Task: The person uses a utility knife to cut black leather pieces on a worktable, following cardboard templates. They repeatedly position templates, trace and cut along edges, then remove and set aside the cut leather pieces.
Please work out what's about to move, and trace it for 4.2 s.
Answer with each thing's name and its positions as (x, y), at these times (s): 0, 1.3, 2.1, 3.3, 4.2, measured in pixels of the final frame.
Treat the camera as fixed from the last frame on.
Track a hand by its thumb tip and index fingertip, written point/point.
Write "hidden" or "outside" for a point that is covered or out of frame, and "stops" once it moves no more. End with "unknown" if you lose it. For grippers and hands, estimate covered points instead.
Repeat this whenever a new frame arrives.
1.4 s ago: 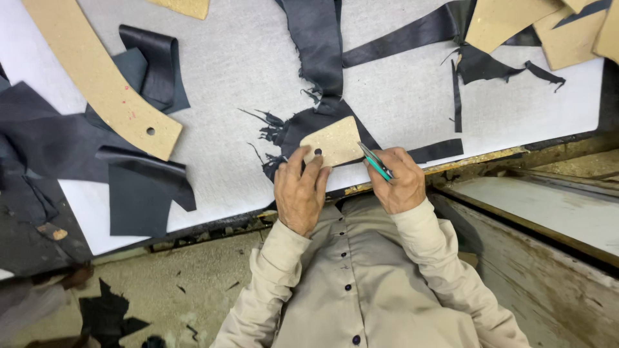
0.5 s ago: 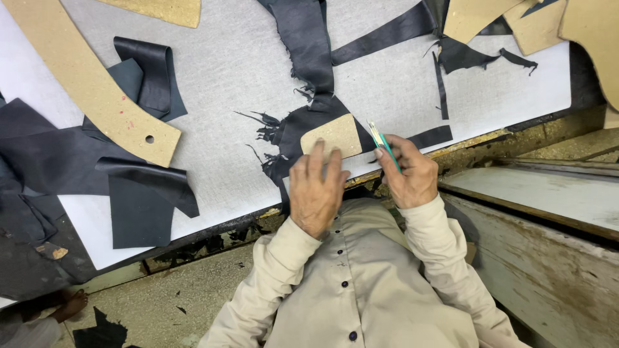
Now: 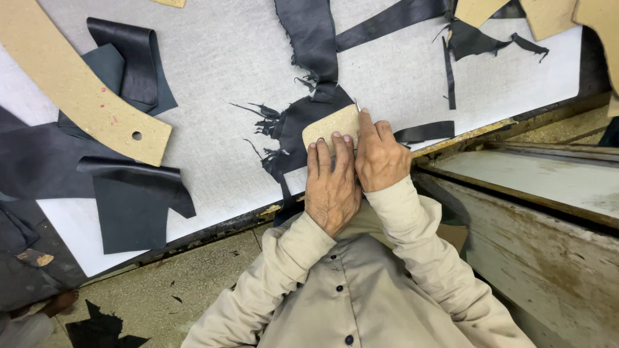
green utility knife: (361, 112) (376, 93) (321, 168) hidden (404, 156)
small rounded cardboard template: (332, 129) (328, 132) (360, 144) (355, 146) (349, 146)
left hand: (354, 178)/(347, 137) (359, 178)/(340, 137) (355, 129)/(384, 112) (343, 149)/(364, 120) (334, 172)/(338, 142)
right hand: (367, 135)/(368, 114) (397, 87)/(377, 83) (314, 160)/(317, 157) (362, 170)/(344, 157) (387, 152)/(398, 131)

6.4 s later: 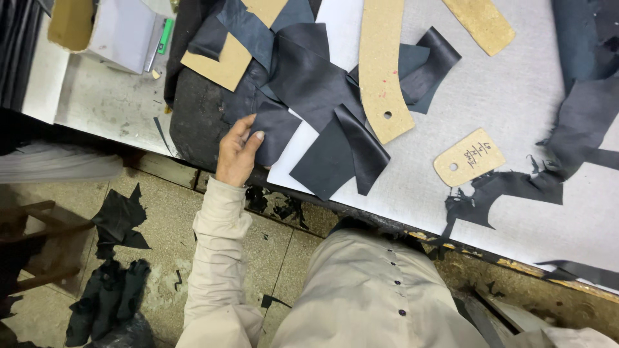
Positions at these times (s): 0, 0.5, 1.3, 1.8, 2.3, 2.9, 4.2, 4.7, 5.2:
green utility knife: hidden hidden (577, 285) (595, 277) (599, 328) outside (607, 219) (608, 229) (528, 248)
large black leather piece with strips: (588, 87) (588, 87) (612, 98) outside outside (577, 85) (458, 179) (458, 179) (452, 181)
small rounded black leather cutout: (273, 130) (240, 129) hidden hidden hidden hidden hidden hidden hidden
narrow black leather strip: (585, 274) (585, 274) (585, 274) (554, 269) hidden hidden hidden hidden hidden
left hand: (259, 133)/(259, 115) (242, 166)/(217, 146) (495, 216)/(504, 187) (535, 269)/(523, 254) (531, 210)/(521, 206) (536, 124)/(532, 103) (518, 229)/(524, 190) (510, 220)/(526, 191) (507, 212)/(524, 192)

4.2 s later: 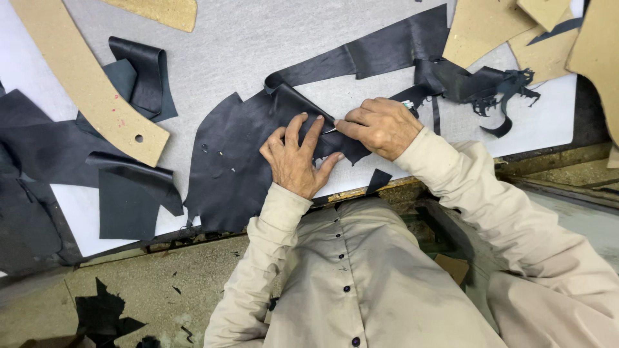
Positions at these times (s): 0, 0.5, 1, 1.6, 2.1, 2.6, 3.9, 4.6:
green utility knife: (387, 111) (383, 122) (351, 170) (410, 140) (518, 101) (414, 125) (422, 131) (375, 189)
large black leather piece with strips: (240, 155) (235, 155) (237, 158) (238, 156) (241, 154) (254, 151) (244, 147) (244, 147)
short black leather cutout: hidden hidden hidden hidden hidden (379, 129) (251, 211) hidden
ragged black leather scrap: hidden hidden hidden hidden hidden (469, 89) (435, 96) (423, 102)
left hand: (342, 157)/(321, 122) (329, 153)/(320, 123) (324, 147)/(322, 124) (343, 157)/(320, 119) (338, 159)/(318, 122) (366, 139)/(356, 123) (239, 221)/(238, 208) (160, 219)/(142, 208)
right hand: (357, 131)/(340, 123) (386, 133)/(382, 119) (357, 185)/(355, 169) (373, 168)/(357, 157) (472, 118)/(461, 111) (423, 143)/(420, 125) (402, 127)/(417, 113) (358, 174)/(365, 158)

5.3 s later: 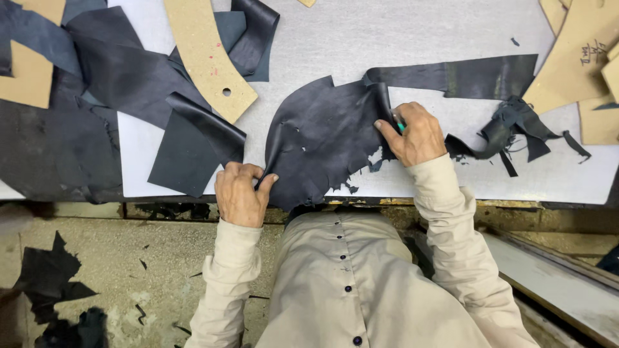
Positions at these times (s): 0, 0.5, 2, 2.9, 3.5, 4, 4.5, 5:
green utility knife: (399, 123) hidden (499, 140) (448, 149) (396, 168) (407, 166) (397, 219) (368, 179)
small rounded cardboard template: hidden (349, 114) (189, 78) (181, 84) stops
large black leather piece with strips: (324, 135) (504, 30) (403, 109) (316, 127) (308, 119) (326, 127) stops
left hand: (276, 176)/(259, 170) (371, 37)/outside (214, 102)/(164, 85) (327, 157)/(299, 128) (370, 185)/(333, 128) (320, 174)/(268, 121) (318, 209)/(298, 179) (221, 200)/(205, 186)

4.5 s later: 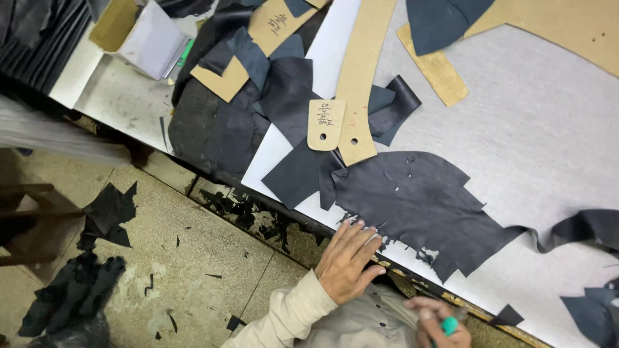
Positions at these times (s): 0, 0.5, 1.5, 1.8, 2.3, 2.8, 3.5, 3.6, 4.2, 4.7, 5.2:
green utility knife: (451, 324) (435, 269) (374, 167) (369, 12) outside outside (372, 229) (333, 223) outside outside (514, 268)
long rectangular cardboard template: hidden outside outside outside outside outside (374, 166) (341, 164) (353, 296) (411, 300) (452, 227)
left hand: (383, 272)/(377, 237) (310, 224)/(303, 207) (248, 96)/(259, 71) (260, 110)/(268, 89) (260, 112)/(269, 92) (250, 104)/(258, 80) (286, 188)/(302, 152) (283, 193)/(296, 175) (309, 272)/(318, 255) (360, 276)/(369, 256) (381, 206)/(388, 179)
right hand: (426, 310)/(419, 303) (419, 265)/(417, 260) (364, 152)/(372, 150) (347, 10)/(370, 15) outside (356, 3)/(360, 13) (350, 212)/(363, 208) (316, 210)/(327, 201) (400, 337)/(405, 327) (446, 339)/(467, 317) (485, 260)/(501, 249)

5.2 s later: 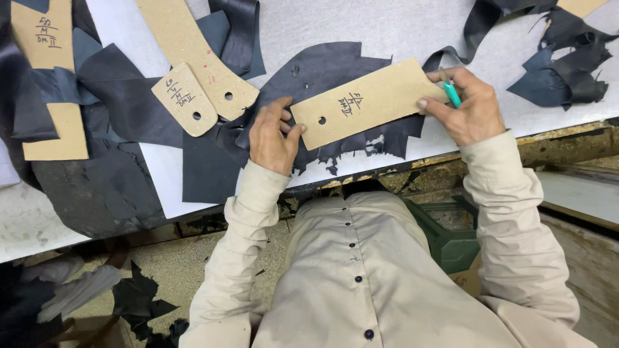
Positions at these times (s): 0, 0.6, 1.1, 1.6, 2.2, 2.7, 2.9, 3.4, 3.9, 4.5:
green utility knife: (451, 93) (442, 108) (462, 109) (449, 129) (407, 128) (527, 45) (434, 101) (445, 106) (440, 121) (429, 126)
long rectangular cardboard template: (368, 102) (360, 115) (359, 115) (361, 114) (349, 117) (449, 29) (405, 63) (363, 96) (357, 111) (352, 115)
left hand: (303, 132)/(289, 101) (314, 164)/(301, 137) (309, 164)/(299, 139) (311, 165)/(299, 139) (301, 166)/(290, 143) (278, 172)/(266, 154) (322, 155)/(314, 134) (298, 135)/(293, 126) (309, 155)/(302, 134) (305, 158)/(292, 140)
right hand: (423, 106)/(430, 84) (414, 118)/(425, 95) (432, 113)/(447, 93) (434, 120)/(439, 108) (393, 136)/(398, 99) (447, 63)/(458, 55) (395, 107)/(401, 101) (408, 109)/(419, 101) (402, 129)/(408, 120) (395, 132)/(400, 121)

